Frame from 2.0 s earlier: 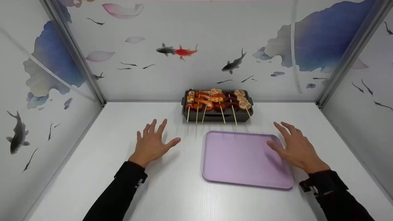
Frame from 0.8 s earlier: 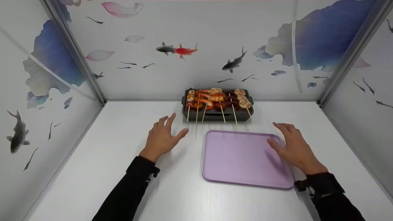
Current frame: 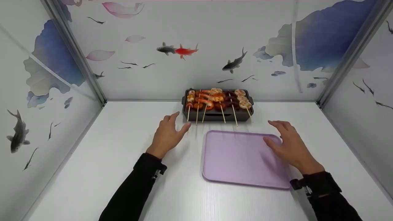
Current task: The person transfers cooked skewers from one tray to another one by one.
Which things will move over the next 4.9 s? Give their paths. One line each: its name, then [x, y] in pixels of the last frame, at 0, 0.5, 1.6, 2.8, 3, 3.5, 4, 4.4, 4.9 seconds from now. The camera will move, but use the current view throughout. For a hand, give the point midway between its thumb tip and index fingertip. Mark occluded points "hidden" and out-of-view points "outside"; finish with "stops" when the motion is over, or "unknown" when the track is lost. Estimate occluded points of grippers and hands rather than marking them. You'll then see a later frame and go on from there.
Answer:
right hand: [268, 131] [264, 131] [257, 132] [269, 136] [270, 136] [277, 141] [281, 145] [281, 146] [282, 149]

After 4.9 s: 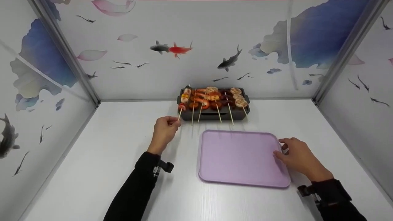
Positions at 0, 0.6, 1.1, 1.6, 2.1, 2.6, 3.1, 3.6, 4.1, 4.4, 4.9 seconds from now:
meat and pepper skewer: [185, 99] [184, 103] [185, 110] [189, 117] [199, 128] [205, 140] [208, 147] [207, 151] stops
left hand: [183, 122] [182, 128] [181, 137] [183, 146] [192, 159] [200, 172] [206, 179] [210, 183] [210, 182] [210, 182] [206, 176]

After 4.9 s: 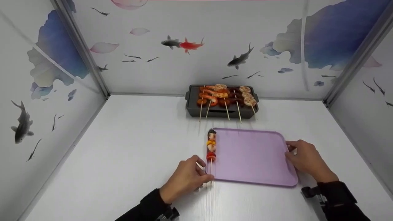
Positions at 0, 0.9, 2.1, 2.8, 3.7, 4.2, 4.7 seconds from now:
left hand: [212, 172] [201, 134] [199, 115] [203, 116] [204, 117] [203, 117] [201, 116]

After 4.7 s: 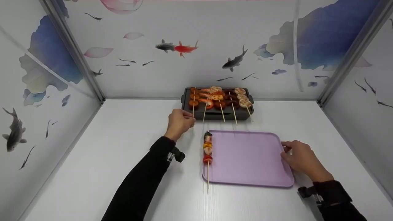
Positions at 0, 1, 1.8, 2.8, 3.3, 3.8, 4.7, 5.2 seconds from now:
brown mushroom skewer: [194, 99] [193, 99] [201, 108] [209, 123] [214, 131] [219, 139] [219, 146] [219, 147]
left hand: [197, 119] [197, 124] [202, 137] [209, 155] [214, 165] [218, 172] [223, 176] [224, 178]

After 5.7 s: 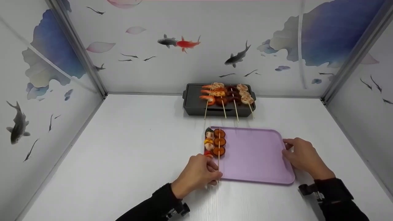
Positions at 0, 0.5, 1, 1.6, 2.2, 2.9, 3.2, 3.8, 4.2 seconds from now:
left hand: [223, 174] [222, 169] [222, 164] [222, 158] [215, 142] [211, 123] [210, 118] [210, 114] [211, 113]

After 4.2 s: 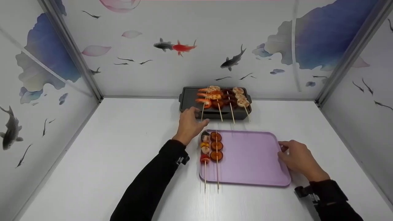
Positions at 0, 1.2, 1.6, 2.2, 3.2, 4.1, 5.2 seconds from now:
shrimp skewer: [204, 97] [205, 98] [204, 99] [203, 98] [199, 99] [201, 110] [209, 133]
left hand: [207, 116] [204, 116] [204, 119] [202, 118] [200, 126] [200, 140] [205, 163]

